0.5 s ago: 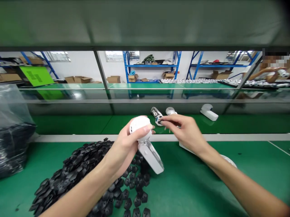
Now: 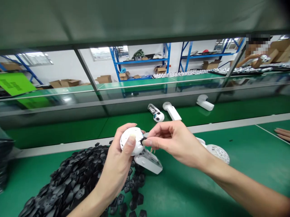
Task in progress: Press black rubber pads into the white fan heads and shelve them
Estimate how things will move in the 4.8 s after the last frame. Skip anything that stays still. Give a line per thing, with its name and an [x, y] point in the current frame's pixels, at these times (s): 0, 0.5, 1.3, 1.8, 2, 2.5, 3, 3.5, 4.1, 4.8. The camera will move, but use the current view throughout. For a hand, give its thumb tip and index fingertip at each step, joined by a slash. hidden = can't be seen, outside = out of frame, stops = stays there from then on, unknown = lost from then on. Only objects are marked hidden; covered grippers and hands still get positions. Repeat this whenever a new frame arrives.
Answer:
white handheld fan with ball-shaped head: [140, 152] [136, 154] [109, 136] [110, 138] [114, 140] [130, 148] [139, 160] [144, 168] [139, 171] [91, 128]
black pentagonal rubber pad: [143, 140] [136, 151] [100, 124] hidden hidden hidden hidden hidden hidden [87, 114]
black pentagonal rubber pad: hidden hidden hidden hidden hidden hidden [148, 141] [140, 152] [122, 141] [95, 123]
left hand: [134, 131]/[135, 127] [150, 146]/[135, 135] [119, 118]/[103, 113] [117, 117]/[105, 114] [120, 118]/[110, 116] [132, 122]/[127, 125] [135, 128]/[135, 131] [144, 134]/[140, 142] [144, 135]/[142, 141] [97, 105]/[81, 105]
right hand: [138, 148]/[146, 144] [145, 154]/[141, 161] [147, 177]/[144, 178] [145, 175]/[151, 181] [146, 171]/[147, 177] [172, 151]/[172, 160] [149, 142]/[150, 147] [142, 152]/[145, 158] [135, 158]/[148, 153] [141, 181]/[142, 177]

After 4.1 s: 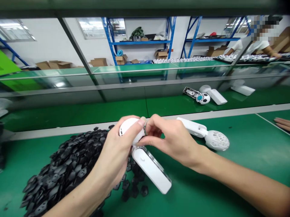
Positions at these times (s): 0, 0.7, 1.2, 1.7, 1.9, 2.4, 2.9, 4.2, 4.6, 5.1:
white handheld fan with ball-shaped head: [141, 154] [83, 107] [98, 116] [132, 132] [141, 135] [136, 133] [118, 138] hidden [114, 171] [112, 168]
black pentagonal rubber pad: hidden [77, 89] [114, 113] [143, 133] [153, 140] [138, 139] hidden hidden hidden hidden
black pentagonal rubber pad: [122, 124] [88, 102] [100, 108] hidden hidden hidden hidden hidden hidden hidden
black pentagonal rubber pad: hidden hidden hidden hidden hidden [154, 115] [138, 141] hidden hidden [136, 166]
left hand: [146, 118]/[143, 125] [89, 78]/[67, 78] [99, 82]/[89, 87] [145, 113]/[128, 108] [166, 138]/[150, 123] [136, 117]/[141, 121] [143, 147]/[128, 117] unknown
right hand: [136, 141]/[150, 137] [141, 162]/[142, 159] [139, 166]/[147, 168] [161, 130]/[158, 135] [160, 128]/[156, 131] [152, 113]/[159, 115] [129, 149]/[148, 140] unknown

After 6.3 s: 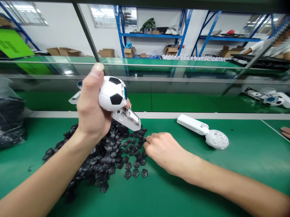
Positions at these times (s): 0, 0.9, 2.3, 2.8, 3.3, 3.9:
white handheld fan with ball-shaped head: [118, 105] [150, 122] [135, 95] [132, 87] [137, 91] [136, 93]
black pentagonal rubber pad: [116, 99] [151, 123] hidden hidden hidden hidden
black pentagonal rubber pad: [115, 80] [147, 110] hidden hidden hidden hidden
black pentagonal rubber pad: hidden [176, 103] hidden [134, 108] [134, 111] hidden
left hand: [115, 66]/[109, 81] [157, 115]/[150, 123] [149, 116]/[145, 112] [145, 104]/[139, 99] [136, 97]/[136, 97] [152, 116]/[139, 100]
right hand: [159, 149]/[153, 158] [171, 106]/[177, 106] [151, 123]/[141, 128] [149, 136]/[147, 135] [149, 139]/[148, 144] [151, 115]/[159, 114]

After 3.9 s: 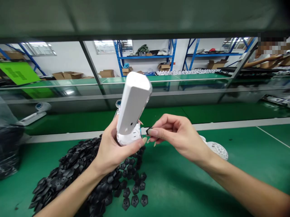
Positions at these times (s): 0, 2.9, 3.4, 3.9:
white handheld fan with ball-shaped head: [132, 115] [155, 135] [150, 131] [147, 127]
left hand: [147, 136]/[135, 120] [154, 148]/[142, 144] unknown
right hand: [145, 136]/[153, 132] [137, 155]/[136, 151] unknown

